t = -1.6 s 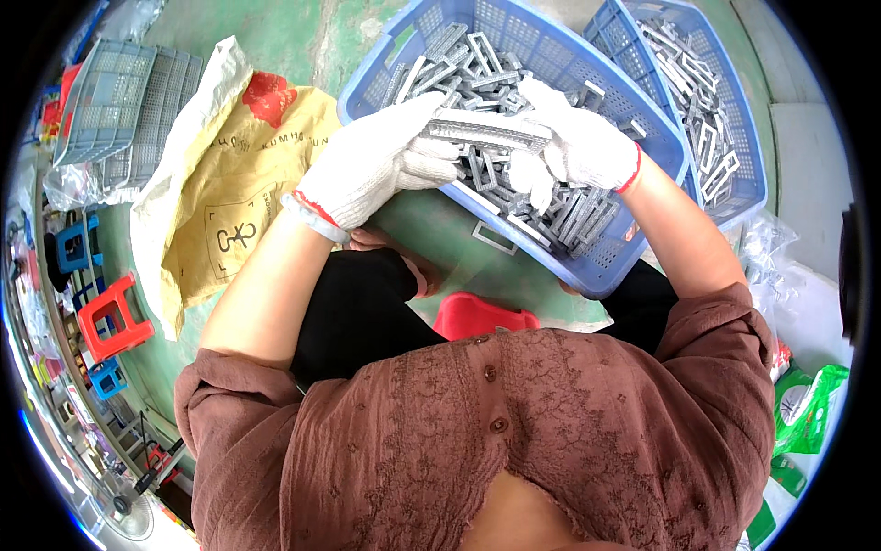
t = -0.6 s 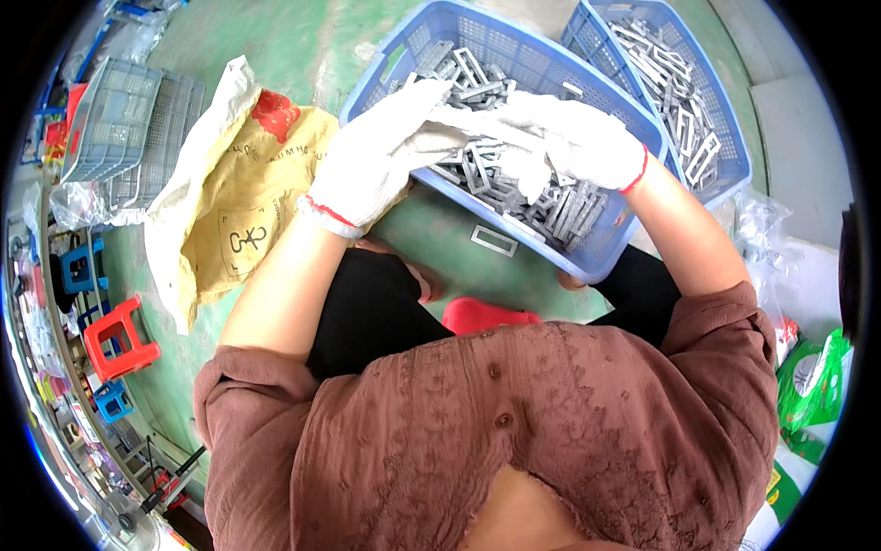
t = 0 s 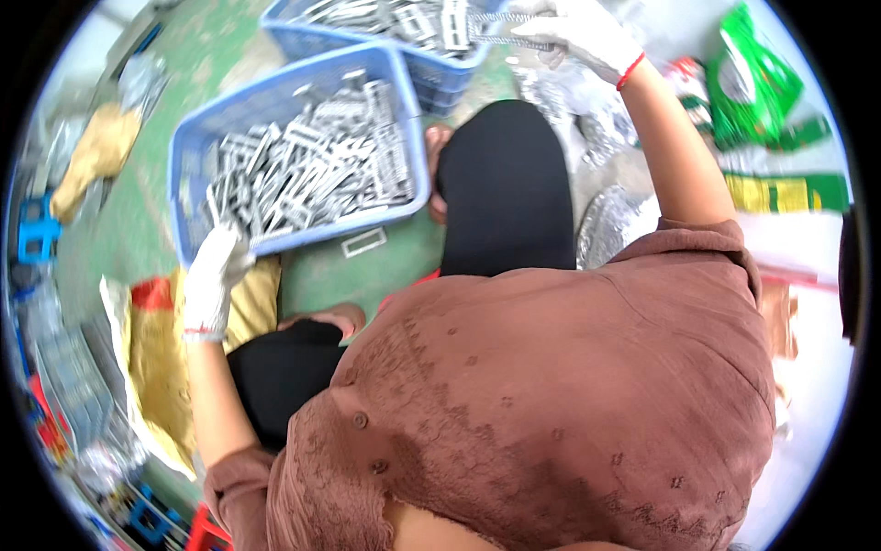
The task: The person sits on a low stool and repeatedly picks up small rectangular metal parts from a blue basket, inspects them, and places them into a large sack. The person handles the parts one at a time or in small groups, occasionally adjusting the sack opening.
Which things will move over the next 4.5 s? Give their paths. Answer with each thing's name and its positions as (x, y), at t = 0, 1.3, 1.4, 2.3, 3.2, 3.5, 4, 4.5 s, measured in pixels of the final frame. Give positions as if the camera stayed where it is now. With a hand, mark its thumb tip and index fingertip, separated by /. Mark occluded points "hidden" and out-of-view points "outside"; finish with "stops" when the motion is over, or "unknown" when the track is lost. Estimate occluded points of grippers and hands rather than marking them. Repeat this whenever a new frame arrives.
small clear plastic bag of parts: (557, 90) (522, 170) (520, 167) (532, 180) (511, 181) (537, 182) hidden hidden
left hand: (224, 240)/(227, 228) (253, 280)/(250, 273) (254, 284)/(250, 276) (262, 289)/(256, 282) (256, 298)/(250, 295) (263, 287)/(256, 282) (268, 274)/(260, 267) (276, 205)/(284, 199)
right hand: (515, 33)/(507, 21) (519, 187)/(509, 175) (502, 185)/(500, 177) (518, 199)/(520, 201) (535, 200)/(540, 209) (570, 180)/(573, 184) (578, 179)/(578, 180) (454, 58)/(452, 44)

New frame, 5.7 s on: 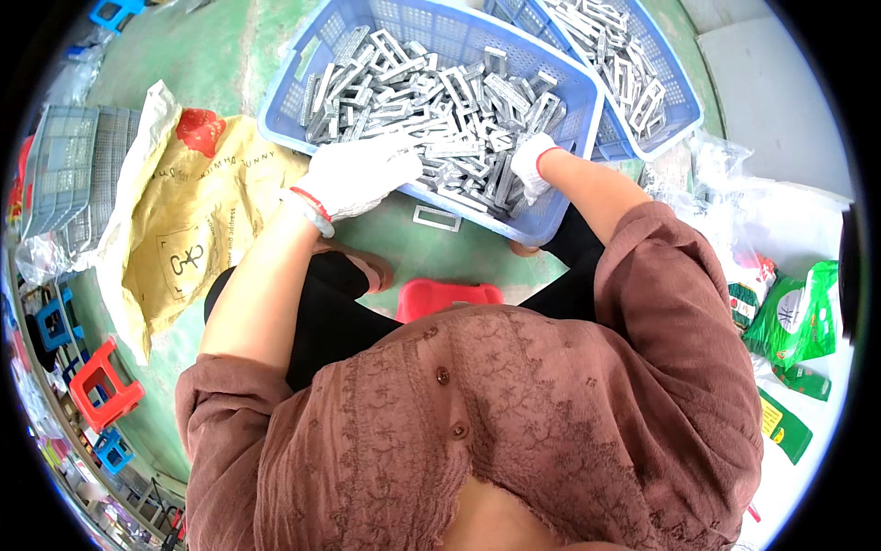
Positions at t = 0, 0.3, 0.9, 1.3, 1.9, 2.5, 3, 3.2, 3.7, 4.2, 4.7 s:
rectangular metal frame part: hidden (469, 149) (480, 128) (470, 118) (426, 129) (355, 130) (331, 125) (339, 137) (381, 171) (378, 162) (378, 148)
rectangular metal frame part: hidden hidden hidden hidden hidden hidden hidden (444, 134) (455, 110) (437, 103) (431, 94)
left hand: (419, 170)/(408, 149) (422, 134)/(426, 135) (408, 84)/(453, 101) (419, 112)/(434, 81) (430, 139)/(422, 63) (305, 63)/(367, 66) (287, 62)/(340, 56) (305, 69)/(338, 66) (380, 88)/(411, 82) (359, 82)/(397, 70) (347, 80)/(387, 58)
right hand: (535, 201)/(536, 176) (525, 157)/(532, 155) (528, 72)/(480, 125) (514, 135)/(491, 77) (462, 162)/(447, 91) (492, 164)/(483, 149) (455, 173)/(459, 165) (471, 143)/(473, 133) (474, 135)/(447, 105) (470, 129)/(452, 66) (465, 123)/(444, 62)

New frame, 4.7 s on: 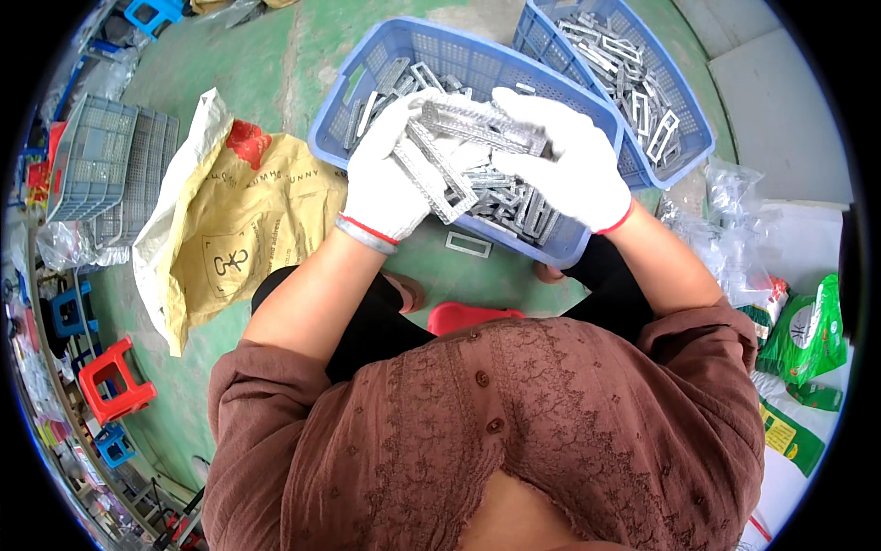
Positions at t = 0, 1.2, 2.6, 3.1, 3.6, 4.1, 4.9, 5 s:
rectangular metal frame part: (434, 171) (362, 150) (405, 175) (443, 198) (452, 202) (439, 187) (247, 127) (160, 147)
rectangular metal frame part: (482, 127) (380, 133) (417, 168) (455, 195) (467, 199) (456, 186) (251, 116) (163, 139)
rectangular metal frame part: hidden hidden (485, 125) (508, 143) (500, 159) (500, 151) (254, 106) (165, 132)
left hand: (410, 108)/(443, 92) (319, 89)/(354, 74) (406, 99)/(429, 96) (446, 122)/(465, 104) (443, 123)/(462, 105) (406, 92)/(448, 86) (216, 71)/(208, 79) (122, 108)/(124, 88)
right hand: (509, 153)/(494, 99) (441, 196)/(456, 182) (524, 114)/(494, 116) (561, 155)/(518, 122) (550, 170)/(534, 99) (547, 183)/(527, 122) (542, 167)/(518, 121) (548, 166)/(524, 126)

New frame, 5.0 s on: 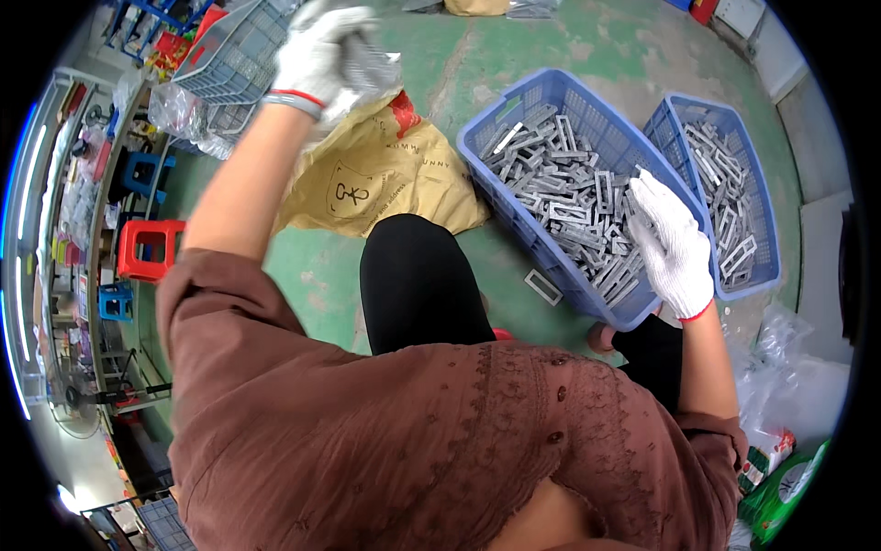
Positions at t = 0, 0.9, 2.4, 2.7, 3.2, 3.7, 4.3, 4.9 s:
large yellow woven sack: (379, 168) (398, 173) (381, 155) stops
rectangular metal frame part: hidden hidden hidden (608, 184) (602, 162) (592, 141) (569, 137) (571, 155)
left hand: (351, 17)/(352, 6) (352, 146)/(348, 136) (439, 100)/(422, 61) (606, 162)/(600, 169) (565, 107)/(626, 146) (567, 98)/(620, 134) (538, 84)/(613, 122) (563, 107)/(596, 140)
right hand: (644, 225)/(637, 185) (612, 230)/(612, 225) (601, 189)/(600, 186) (614, 154)/(612, 158) (637, 160)/(622, 158) (607, 183)/(612, 149) (657, 209)/(652, 203) (631, 214)/(635, 217)

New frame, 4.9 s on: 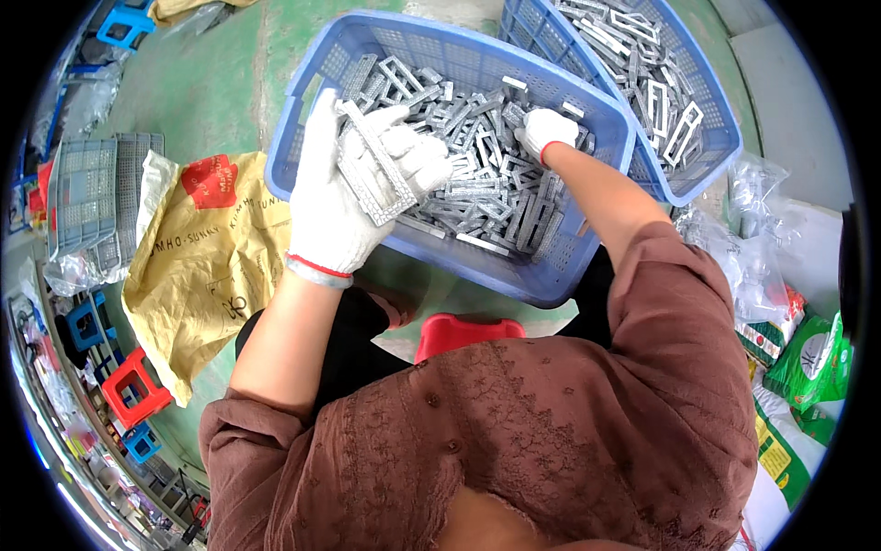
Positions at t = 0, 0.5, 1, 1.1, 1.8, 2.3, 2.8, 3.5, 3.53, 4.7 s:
rectangular metal frame part: (369, 163) (354, 161) (331, 157) (329, 162) (372, 189) (317, 181) (311, 192) (337, 194) (336, 197) (311, 221)
rectangular metal frame part: hidden (462, 132) (425, 155) (408, 147) (394, 151) (353, 164) (353, 183) (370, 195) (371, 200) (362, 214)
rectangular metal frame part: hidden hidden hidden hidden hidden hidden (484, 105) (462, 128) (457, 131) (454, 148)
left hand: (317, 109)/(402, 109) (361, 106)/(392, 119) (356, 114)/(375, 105) (345, 112)/(364, 103) (312, 104)/(373, 92) (304, 125)/(351, 97) (275, 128)/(353, 87) (334, 128)/(377, 120) (332, 130)/(378, 123) (277, 164)/(321, 123)
right hand: (523, 130)/(531, 129) (471, 124)/(452, 141) (462, 130)/(446, 106) (452, 198)/(436, 127) (447, 175)/(434, 168) (491, 151)/(503, 127) (513, 86)/(515, 89) (503, 92)/(520, 78) (506, 96)/(522, 80) (525, 162)/(575, 41)

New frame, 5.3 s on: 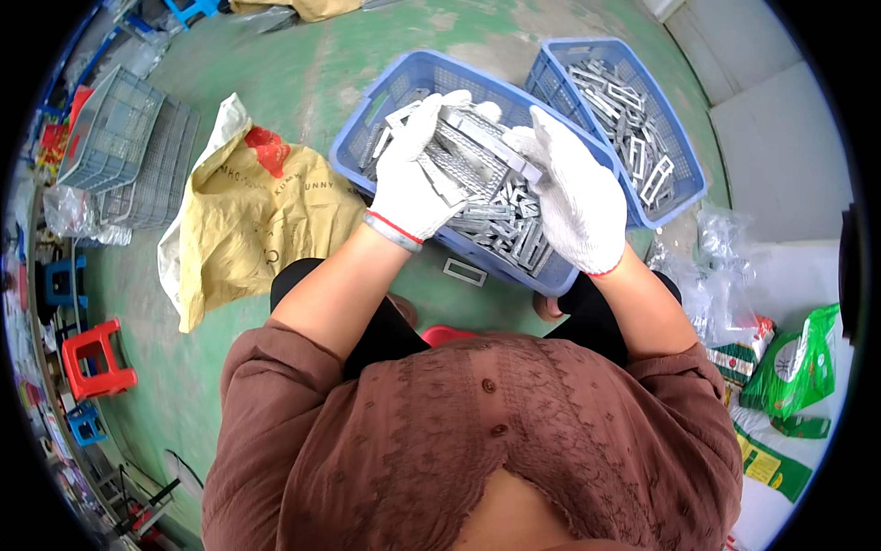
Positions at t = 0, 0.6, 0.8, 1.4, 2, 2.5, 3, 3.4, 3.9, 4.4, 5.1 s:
rectangular metal frame part: (434, 168) (278, 115) (139, 148) hidden hidden hidden hidden hidden hidden hidden hidden
rectangular metal frame part: (465, 158) (289, 101) (145, 139) hidden hidden hidden hidden hidden hidden hidden hidden
rectangular metal frame part: (493, 143) (295, 86) (150, 129) hidden hidden hidden hidden hidden hidden hidden hidden
rectangular metal frame part: hidden hidden hidden hidden hidden hidden (477, 157) (514, 144) (501, 143) (455, 159) (445, 165)
left hand: (430, 106)/(467, 100) (258, 59)/(275, 50) (130, 109)/(139, 102) (212, 183)/(216, 172) (266, 96)/(267, 68) (439, 139)/(449, 142) (453, 143)/(460, 149) (485, 135)/(495, 130) (448, 119)/(463, 104) (446, 108)/(466, 108) (439, 115)/(457, 121)
right hand: (533, 173)/(523, 117) (520, 182)/(515, 137) (532, 182)/(521, 145) (520, 182)/(509, 152) (513, 223)/(504, 214) (501, 221)/(501, 217) (507, 169)/(497, 144) (528, 161)/(514, 123) (533, 156)/(516, 119) (567, 170)/(563, 164) (500, 150)/(512, 156)

